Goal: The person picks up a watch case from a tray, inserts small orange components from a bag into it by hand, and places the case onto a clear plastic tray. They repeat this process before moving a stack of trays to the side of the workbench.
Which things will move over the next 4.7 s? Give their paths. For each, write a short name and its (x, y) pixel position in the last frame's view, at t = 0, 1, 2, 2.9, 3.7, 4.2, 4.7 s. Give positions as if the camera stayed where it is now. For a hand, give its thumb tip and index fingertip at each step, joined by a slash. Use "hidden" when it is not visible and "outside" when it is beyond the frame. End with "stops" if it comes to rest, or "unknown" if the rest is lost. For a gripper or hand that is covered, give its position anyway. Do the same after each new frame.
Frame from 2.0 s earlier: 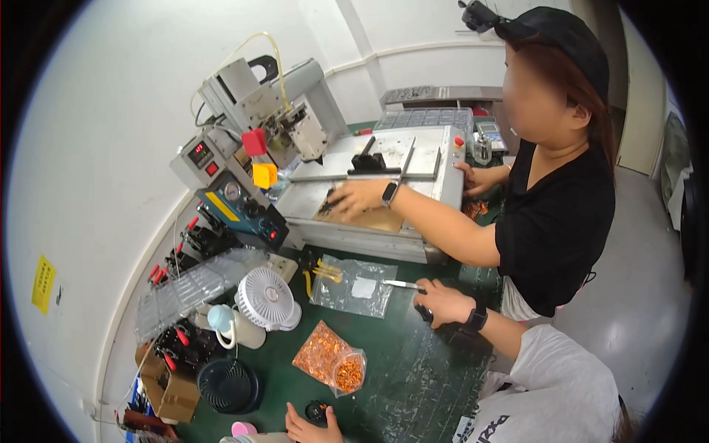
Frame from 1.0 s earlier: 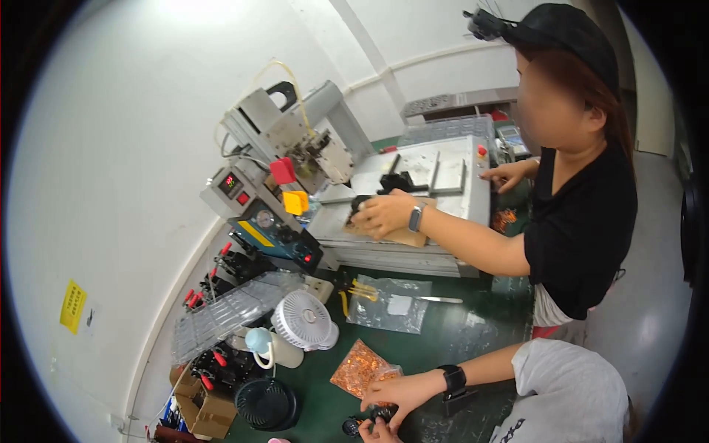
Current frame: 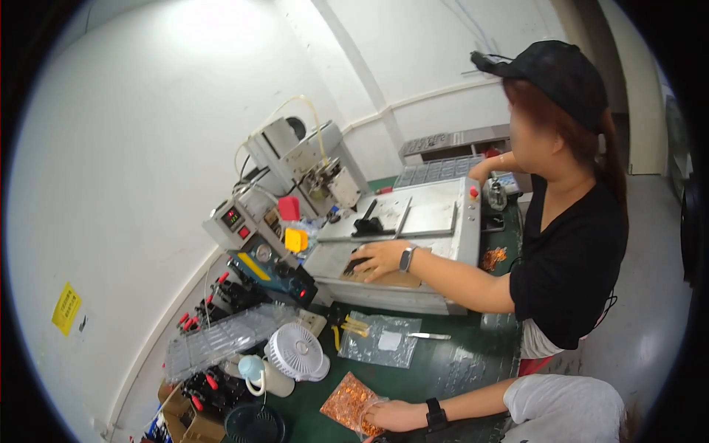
left hand: outside/(372, 438) (380, 442)/(371, 436) (384, 441)/(374, 433) outside/(311, 442) outside outside outside
right hand: (378, 422)/(371, 419) (389, 430)/(385, 428) (398, 438)/(392, 436) (388, 417)/(385, 412) (386, 423)/(381, 421) stops

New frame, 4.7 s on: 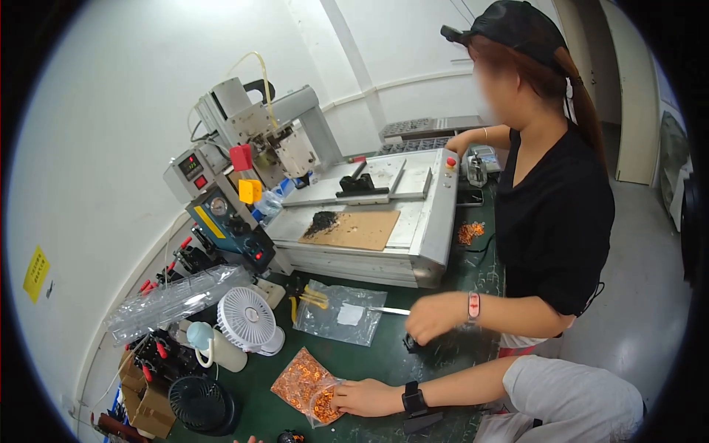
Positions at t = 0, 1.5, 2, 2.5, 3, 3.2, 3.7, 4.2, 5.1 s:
black round watch case: (413, 342) (413, 342) (413, 342) (419, 360) (394, 354) (327, 413) (346, 428) (380, 438) (395, 429)
left hand: outside/(239, 440) (256, 442)/(255, 435) (428, 368)/(426, 350) (426, 366)/(410, 363) (407, 367)/(378, 341) (348, 421)/(310, 400) (360, 437)/(334, 419) outside/(371, 419) (405, 438)/(381, 414)
right hand: (342, 410)/(336, 405) (342, 408)/(338, 404) (337, 408)/(324, 405) (334, 411)/(326, 408) (341, 407)/(336, 402) (331, 391)/(329, 387) (342, 401)/(339, 397) (345, 398)/(341, 392) (345, 403)/(341, 398)

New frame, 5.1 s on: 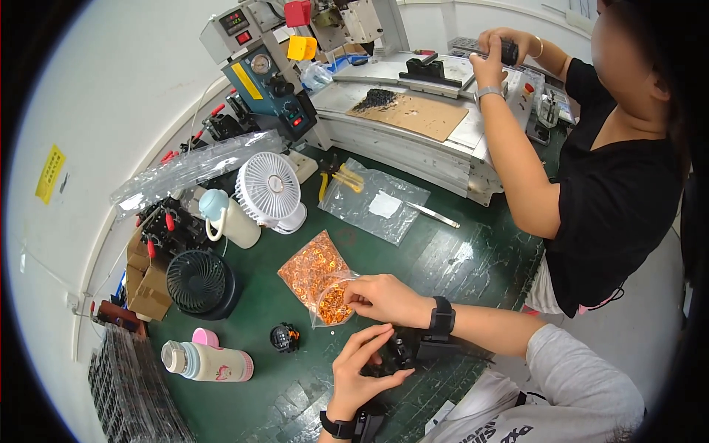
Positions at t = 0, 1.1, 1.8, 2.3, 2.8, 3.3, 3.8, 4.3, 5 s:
black round watch case: (400, 351) (345, 352) (348, 338) (348, 339) (350, 340) (353, 340) (277, 336) (283, 335) (283, 335)
left hand: (406, 365)/(392, 330) (356, 359)/(342, 344) (359, 354)/(337, 321) (360, 353)/(336, 321) (360, 353)/(338, 323) (363, 353)/(343, 324) (289, 354)/(256, 314) (347, 356)/(335, 326) (366, 342)/(364, 331)
right hand: (355, 305)/(352, 298) (351, 313)/(350, 309) (354, 328)/(346, 324) (355, 333)/(350, 329) (361, 335)/(356, 326) (366, 337)/(359, 326) (360, 304)/(358, 296) (353, 310)/(349, 302) (353, 309)/(350, 303)

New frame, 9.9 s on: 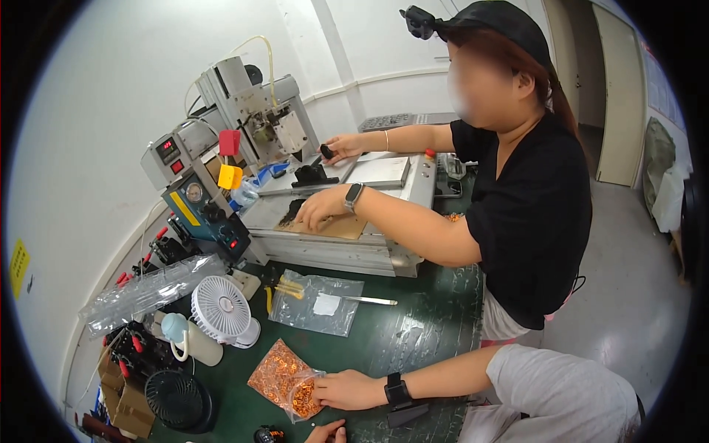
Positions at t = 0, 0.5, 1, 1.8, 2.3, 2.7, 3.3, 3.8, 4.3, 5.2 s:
black round watch case: hidden hidden hidden hidden (392, 320) (392, 320) (367, 357) (344, 389) (343, 392) (338, 393)
right hand: (325, 405)/(321, 399) (325, 404)/(320, 399) (324, 404)/(321, 399) (327, 406)/(321, 401) (327, 402)/(322, 397) (359, 331)/(354, 328) (339, 400)/(327, 393) (349, 379)/(349, 375) (350, 381)/(347, 377) (350, 383)/(349, 382)

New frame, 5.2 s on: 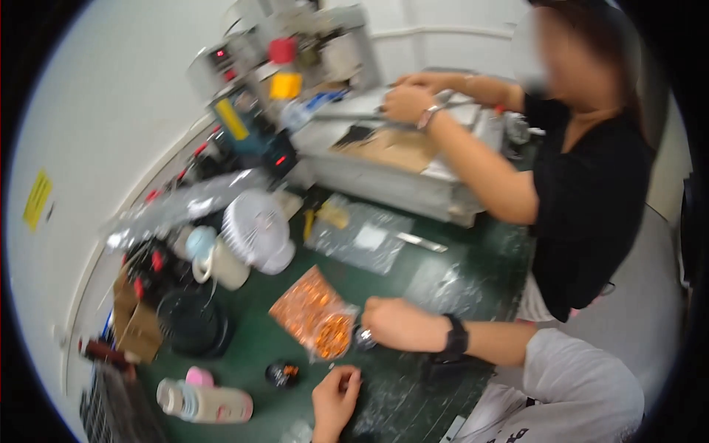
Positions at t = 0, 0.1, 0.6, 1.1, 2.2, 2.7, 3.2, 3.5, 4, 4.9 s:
black round watch case: (364, 337) (364, 333) (339, 371) (334, 370) (338, 375) (341, 375) (345, 376) (348, 378) (277, 375) (277, 377)
black round watch case: hidden hidden hidden hidden (433, 288) (433, 288) (433, 288) (433, 288) (433, 288) (367, 374)
left hand: (355, 374)/(354, 372) (352, 368)/(349, 373) (344, 370)/(334, 358) (334, 371)/(325, 360) (334, 371)/(329, 354) (337, 370)/(331, 354) (340, 373)/(332, 355) (339, 372)/(330, 354) (261, 369)/(259, 361) (353, 376)/(350, 362)
right hand: (378, 328)/(377, 326) (376, 326)/(375, 324) (354, 357)/(347, 349) (352, 356)/(346, 349) (355, 374)/(347, 370) (358, 374)/(350, 370) (359, 373)/(359, 361) (364, 372)/(364, 359) (430, 288)/(421, 255) (374, 386)/(341, 360)

